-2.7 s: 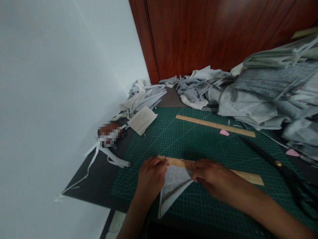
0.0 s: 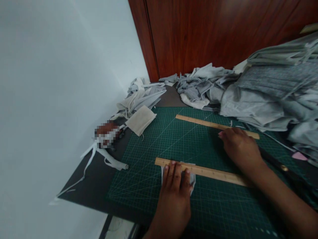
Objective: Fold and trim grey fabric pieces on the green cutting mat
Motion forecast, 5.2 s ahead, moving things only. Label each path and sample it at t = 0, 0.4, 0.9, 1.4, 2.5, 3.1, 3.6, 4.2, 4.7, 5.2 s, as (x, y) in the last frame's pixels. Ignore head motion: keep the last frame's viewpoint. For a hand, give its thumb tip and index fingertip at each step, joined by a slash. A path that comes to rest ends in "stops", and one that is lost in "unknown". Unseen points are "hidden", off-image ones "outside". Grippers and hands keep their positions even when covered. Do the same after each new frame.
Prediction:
folded grey fabric piece: (175, 187) (175, 187) (175, 187) (175, 187) (175, 187) (175, 187) (175, 187) (175, 187) (173, 194) (174, 192)
pink tailor's chalk: (220, 134) (218, 136) (214, 138) (210, 140) (192, 157) (187, 178) (140, 199) (189, 190) hidden hidden
right hand: (221, 135)/(224, 137) (222, 136)/(220, 134) (223, 137)/(220, 133) (215, 138)/(210, 138) (193, 157)/(188, 151) (189, 178)/(183, 175) (155, 197)/(139, 200) (189, 188)/(184, 190) unknown

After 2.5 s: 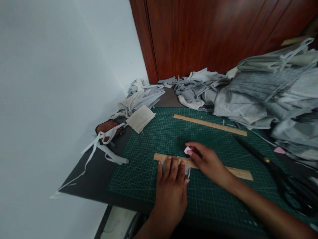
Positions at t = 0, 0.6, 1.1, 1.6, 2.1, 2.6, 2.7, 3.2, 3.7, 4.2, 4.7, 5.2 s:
pink tailor's chalk: (188, 151) (179, 170) (131, 186) (183, 182) hidden hidden hidden hidden hidden hidden hidden hidden
right hand: (189, 152)/(185, 146) (185, 168)/(179, 166) (155, 180)/(141, 181) (184, 179)/(181, 181) unknown

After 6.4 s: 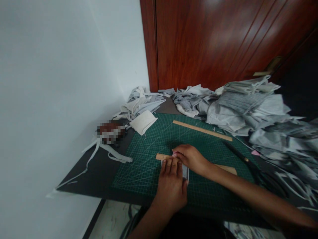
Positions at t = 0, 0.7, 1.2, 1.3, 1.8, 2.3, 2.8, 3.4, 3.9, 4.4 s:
wooden ruler: (196, 164) (196, 164) (196, 164) (196, 164) (196, 164) (196, 164) (197, 158) (205, 148) stops
pink tailor's chalk: (175, 155) (179, 156) (191, 158) (190, 157) (186, 157) (201, 149) (203, 146) (204, 143) stops
large black scissors: (248, 161) (248, 161) (248, 161) (248, 161) (248, 161) (248, 161) (248, 161) (248, 161) (248, 161) (265, 181)
left hand: (187, 181)/(182, 162) (189, 180)/(182, 163) (194, 183)/(181, 164) (195, 183)/(181, 164) (195, 184)/(182, 164) (191, 182)/(182, 164) (187, 184)/(190, 169) (180, 190)/(185, 178) (187, 200)/(196, 176) (188, 202)/(197, 186)
right hand: (175, 154)/(172, 156) (179, 155)/(179, 160) (193, 156)/(191, 161) (193, 155)/(190, 160) (187, 157)/(186, 160) (202, 146)/(198, 147) (196, 157)/(197, 159) (193, 152)/(191, 150) (265, 185)/(257, 174) (263, 203)/(267, 197)

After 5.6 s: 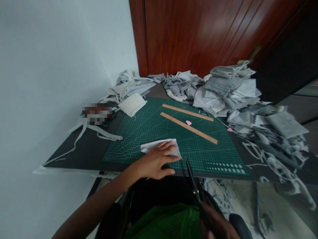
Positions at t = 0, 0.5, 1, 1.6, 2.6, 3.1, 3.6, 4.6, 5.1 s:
large black scissors: (195, 193) (193, 192) (191, 191) (191, 190) (190, 190) (190, 190) (189, 188) stops
left hand: (173, 174)/(180, 160) (173, 173)/(181, 162) (174, 173)/(181, 161) (175, 173)/(180, 160) (176, 174)/(180, 155) (177, 174)/(180, 154) (178, 175)/(180, 153) (178, 177)/(180, 153) (178, 182)/(180, 153)

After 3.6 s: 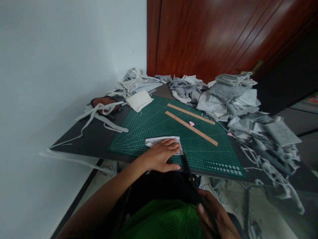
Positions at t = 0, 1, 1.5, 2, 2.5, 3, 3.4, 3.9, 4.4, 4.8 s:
left hand: (180, 170)/(182, 150) (180, 171)/(182, 150) (180, 176)/(182, 150) (180, 177)/(182, 150) (180, 176)/(182, 151) (180, 177)/(183, 151) (180, 177)/(181, 149) (180, 178)/(182, 149) (181, 175)/(183, 149) (181, 174)/(182, 148)
right hand: (198, 201)/(193, 192) (198, 195)/(193, 187) (196, 198)/(192, 189) (196, 200)/(190, 190) (196, 201)/(191, 189) (195, 201)/(189, 190) (196, 198)/(192, 191) (195, 193)/(191, 183) stops

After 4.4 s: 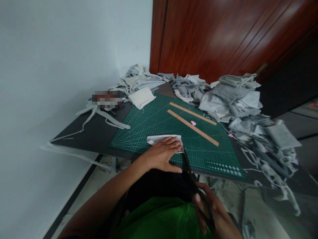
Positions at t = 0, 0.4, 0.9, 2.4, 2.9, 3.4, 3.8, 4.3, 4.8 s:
right hand: (195, 193)/(190, 183) (195, 192)/(189, 183) (194, 194)/(190, 184) (195, 190)/(191, 183) (194, 189)/(191, 180) (193, 190)/(190, 180) (193, 191)/(189, 180) (194, 188)/(189, 182) (192, 185)/(189, 178)

